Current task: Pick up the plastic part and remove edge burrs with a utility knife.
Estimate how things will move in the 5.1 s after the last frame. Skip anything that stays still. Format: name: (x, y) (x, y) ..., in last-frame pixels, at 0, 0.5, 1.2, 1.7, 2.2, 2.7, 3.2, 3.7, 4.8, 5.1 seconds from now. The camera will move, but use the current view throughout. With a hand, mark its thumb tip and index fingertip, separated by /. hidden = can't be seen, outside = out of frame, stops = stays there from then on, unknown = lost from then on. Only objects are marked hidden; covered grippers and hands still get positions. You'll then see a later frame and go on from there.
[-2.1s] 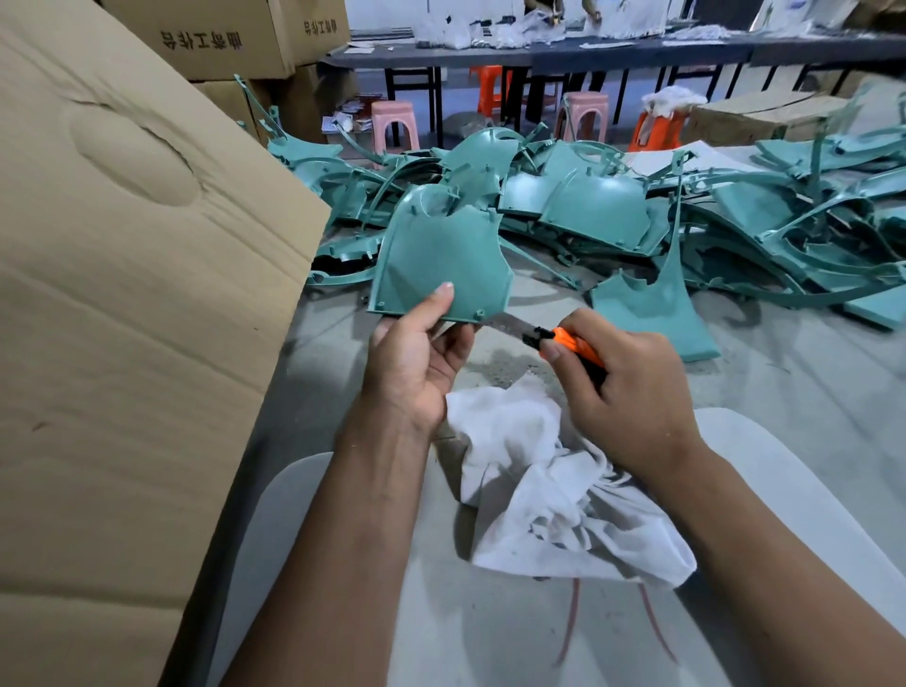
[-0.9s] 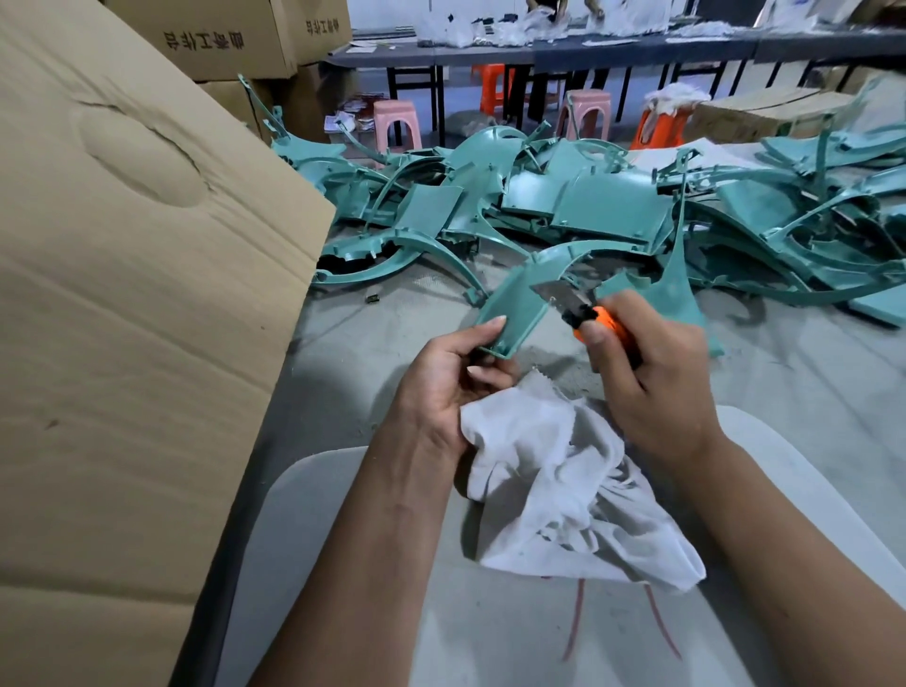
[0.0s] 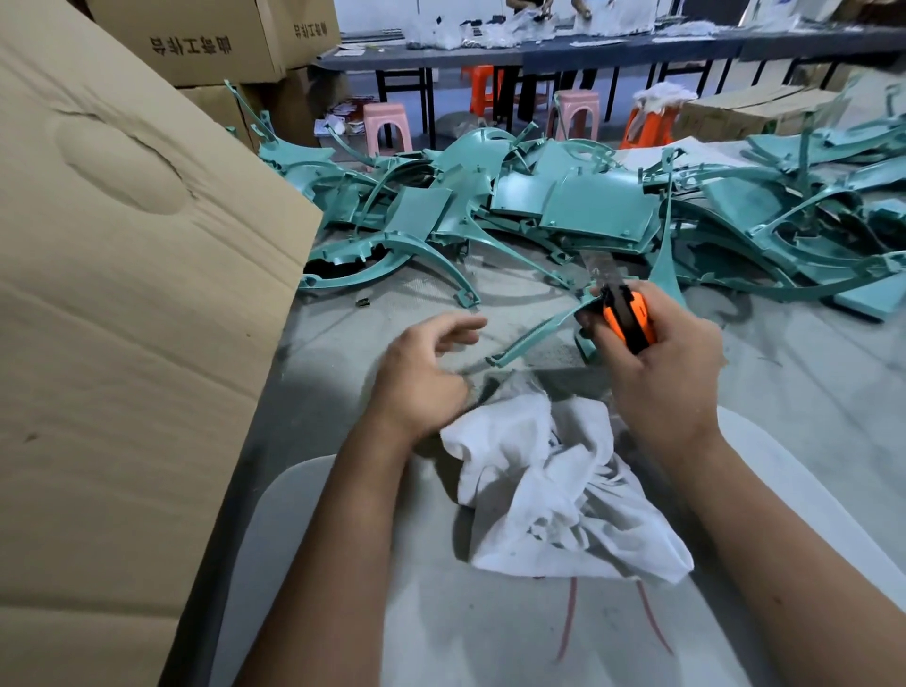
teal plastic part: (541, 333) (532, 301) (527, 305) (532, 304) (543, 300) (538, 305) (536, 296) (539, 299) (540, 303) (503, 316)
orange utility knife: (627, 317) (623, 301) (616, 298) (618, 296) (620, 297) (625, 298) (596, 331) (577, 335) (577, 340) (590, 326)
left hand: (462, 374)/(480, 320) (510, 328)/(517, 306) (511, 321)/(518, 335) (517, 317)/(520, 326) (531, 320)/(533, 332) (529, 322)/(523, 329) (522, 327)/(512, 294) (523, 340)/(523, 273) (530, 346)/(527, 260) (492, 335)/(496, 318)
right hand: (584, 314)/(602, 312) (617, 291)/(625, 330) (611, 291)/(622, 327) (611, 293)/(623, 323) (619, 286)/(621, 324) (621, 289)/(631, 327) (596, 297)/(590, 301) (582, 307)/(581, 310) (582, 311)/(581, 314) (590, 316)/(591, 320)

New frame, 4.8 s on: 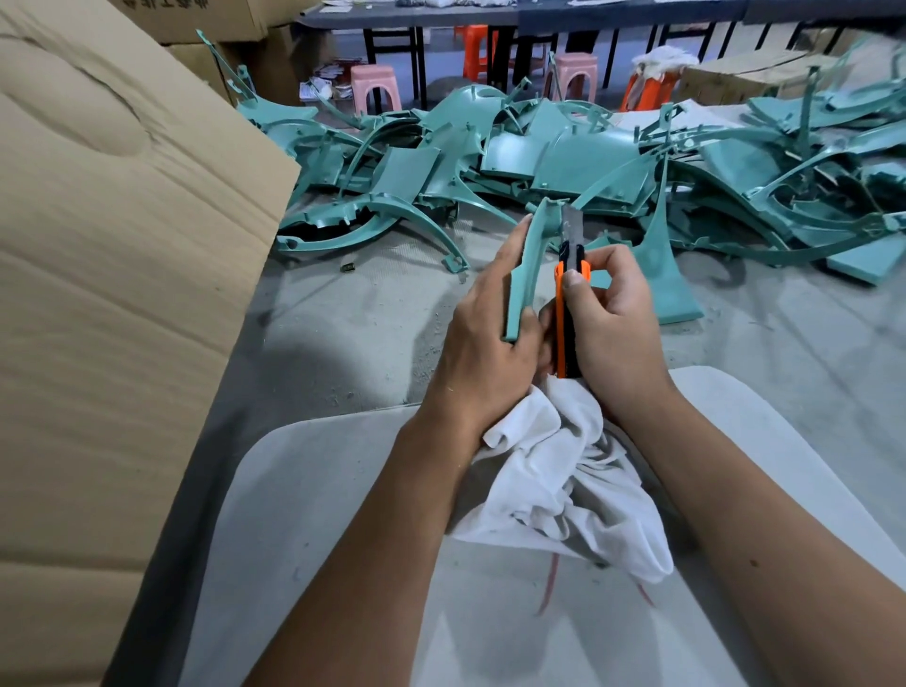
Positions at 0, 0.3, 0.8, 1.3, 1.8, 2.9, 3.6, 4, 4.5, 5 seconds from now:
teal plastic part: (531, 262) (492, 276) (469, 282) (481, 275) (481, 275) (457, 304) (435, 317) (432, 316) (430, 313) (429, 324)
orange utility knife: (568, 302) (582, 288) (554, 300) (553, 306) (552, 305) (563, 311) (626, 291) (622, 290) (590, 300) (588, 289)
left hand: (520, 307)/(518, 217) (481, 296)/(485, 278) (452, 292)/(460, 272) (474, 298)/(476, 279) (475, 303)/(467, 280) (441, 307)/(435, 290) (408, 307)/(402, 297) (404, 303)/(399, 292) (406, 300)/(399, 288) (398, 310)/(392, 301)
right hand: (574, 271)/(573, 274) (582, 278)/(583, 282) (546, 297)/(550, 290) (554, 281)/(554, 288) (554, 289)/(554, 297) (552, 316)/(571, 329) (634, 296)/(626, 271) (630, 297)/(622, 267) (604, 308)/(590, 302) (595, 295)/(584, 291)

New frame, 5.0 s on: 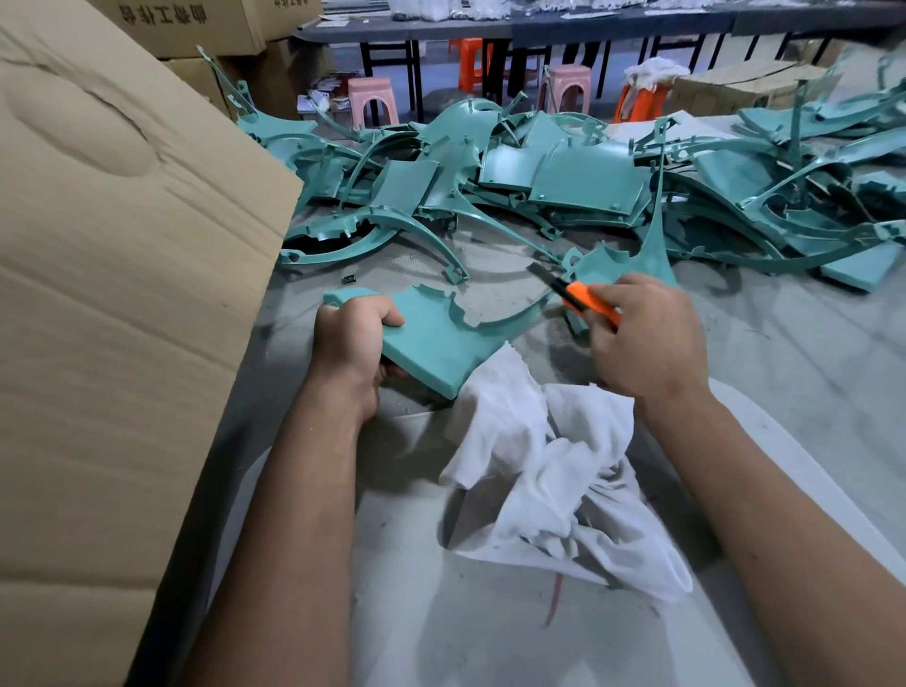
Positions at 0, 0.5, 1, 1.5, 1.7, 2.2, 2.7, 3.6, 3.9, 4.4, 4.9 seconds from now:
teal plastic part: (433, 336) (435, 342) (433, 340) (452, 320) (475, 334) (480, 312) (443, 329) (424, 331) (425, 331) (436, 322) (455, 307)
orange utility knife: (589, 299) (540, 336) (529, 337) (633, 293) (648, 297) (647, 300) (623, 294) (616, 296) (611, 299) (589, 293) (569, 290)
left hand: (404, 322)/(397, 313) (395, 326)/(391, 321) (394, 327)/(390, 322) (400, 316)/(414, 297) (416, 320)/(436, 307) (475, 321)/(464, 295) (434, 306)/(426, 293) (411, 305)/(401, 305) (414, 306)/(405, 302) (425, 291)/(404, 281) (448, 282)/(416, 264)
right hand: (595, 305)/(584, 301) (546, 346)/(530, 332) (532, 345)/(529, 342) (578, 259)/(587, 288) (589, 285)/(604, 292) (604, 267)/(607, 291) (630, 295)/(633, 307) (626, 304)/(626, 298) (631, 306)/(625, 315) (617, 294)/(601, 304) (588, 289)/(579, 300)

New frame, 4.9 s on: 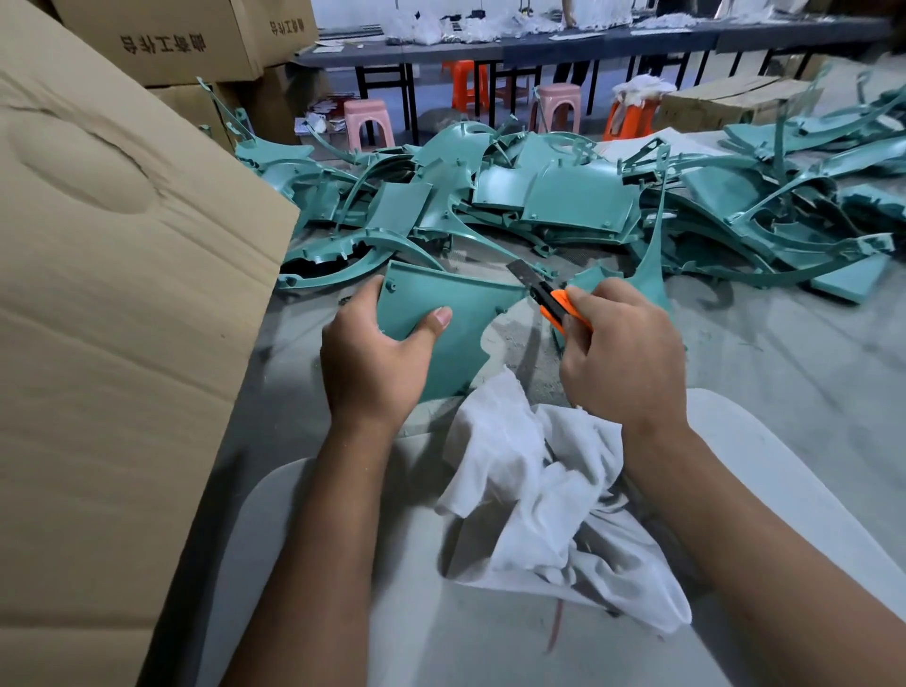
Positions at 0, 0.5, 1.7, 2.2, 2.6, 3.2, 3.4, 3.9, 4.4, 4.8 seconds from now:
teal plastic part: (450, 329) (440, 332) (466, 293) (452, 287) (487, 296) (467, 312) (457, 308) (482, 305) (454, 323) (396, 316)
orange utility knife: (562, 309) (633, 300) (585, 297) (532, 299) (588, 285) (519, 300) (511, 307) (599, 283) (666, 269) (584, 328)
left hand: (443, 305)/(411, 287) (432, 310)/(413, 288) (468, 292)/(433, 297) (442, 295)/(438, 295) (475, 302)/(469, 334) (459, 310)/(457, 321) (455, 308)/(446, 339) (468, 311)/(476, 313) (421, 314)/(433, 294) (367, 311)/(376, 298)
right hand: (581, 308)/(573, 319) (641, 300)/(635, 287) (596, 296)/(591, 291) (549, 302)/(547, 265) (599, 288)/(595, 257) (539, 303)/(532, 265) (533, 311)/(525, 273) (606, 288)/(602, 255) (669, 270)/(668, 247) (579, 329)/(583, 308)

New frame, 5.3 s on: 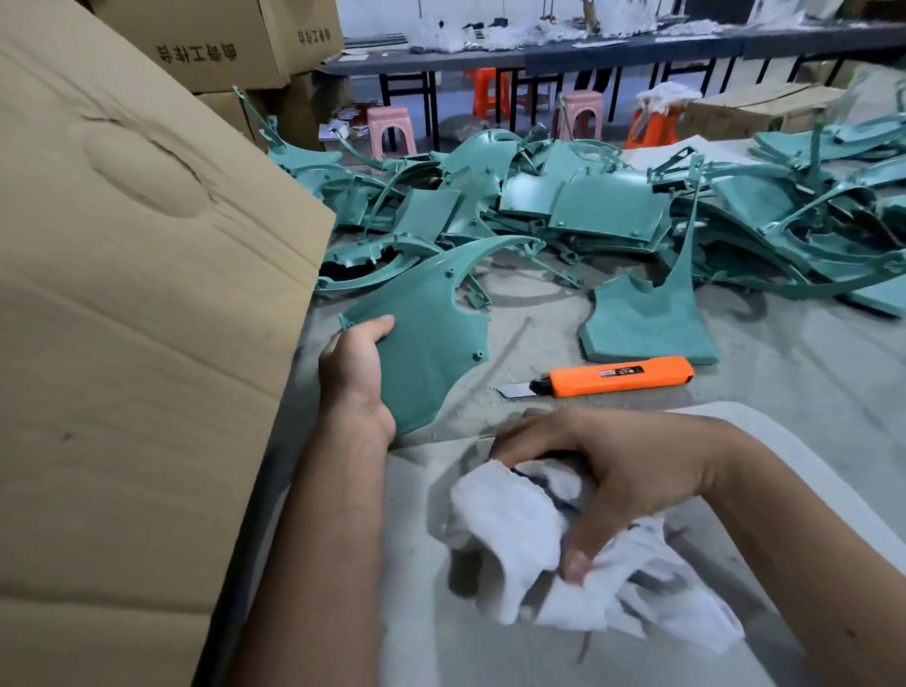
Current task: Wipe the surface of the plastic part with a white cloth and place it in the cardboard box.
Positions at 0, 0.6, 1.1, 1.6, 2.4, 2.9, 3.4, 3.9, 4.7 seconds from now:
teal plastic part: (425, 329) (556, 312) (559, 336) (576, 346) (562, 344) (567, 345) (552, 362) (511, 348) (521, 353)
white cloth: (573, 552) (572, 326) (592, 334) (622, 316) (610, 343) (635, 329) (681, 294) (675, 300) (648, 323)
left hand: (400, 317)/(401, 315) (544, 361)/(548, 308) (539, 371)/(555, 287) (554, 354)/(587, 303) (532, 351)/(576, 309) (527, 367)/(571, 325) (512, 385)/(558, 342) (447, 338)/(463, 323) (538, 329)/(492, 324)
right hand: (549, 557)/(495, 491) (577, 296)/(541, 329) (584, 302)/(572, 352) (621, 291)/(603, 335) (592, 301)/(597, 327) (637, 294)/(620, 331) (684, 268)/(667, 286) (662, 263)/(649, 269) (640, 289)/(602, 293)

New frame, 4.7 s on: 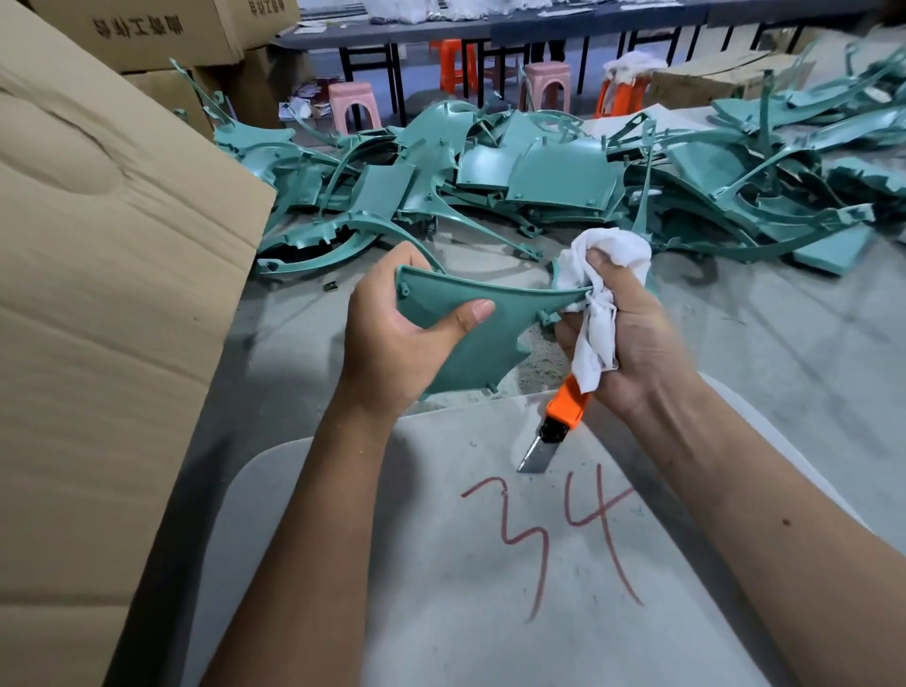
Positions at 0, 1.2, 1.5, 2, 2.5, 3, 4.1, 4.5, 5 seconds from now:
teal plastic part: (474, 326) (503, 262) (525, 319) (490, 331) (443, 294) (462, 289) (434, 258) (511, 256) (584, 247)
white cloth: (599, 290) (721, 239) (618, 256) (572, 313) (550, 286) (557, 279) (576, 268) (613, 266) (683, 252)
left hand: (486, 300)/(439, 297) (465, 204)/(455, 190) (484, 283)/(496, 308) (456, 281)/(474, 302) (394, 255)/(403, 267) (403, 260)/(411, 275) (386, 248)/(379, 239) (464, 251)/(468, 297) (394, 304)/(352, 199)
right hand: (590, 256)/(555, 262) (682, 241)/(688, 235) (597, 262)/(582, 269) (523, 320)/(520, 311) (570, 248)/(504, 294) (536, 265)/(549, 308) (548, 261)/(521, 300) (576, 254)/(565, 299) (638, 256)/(639, 286)

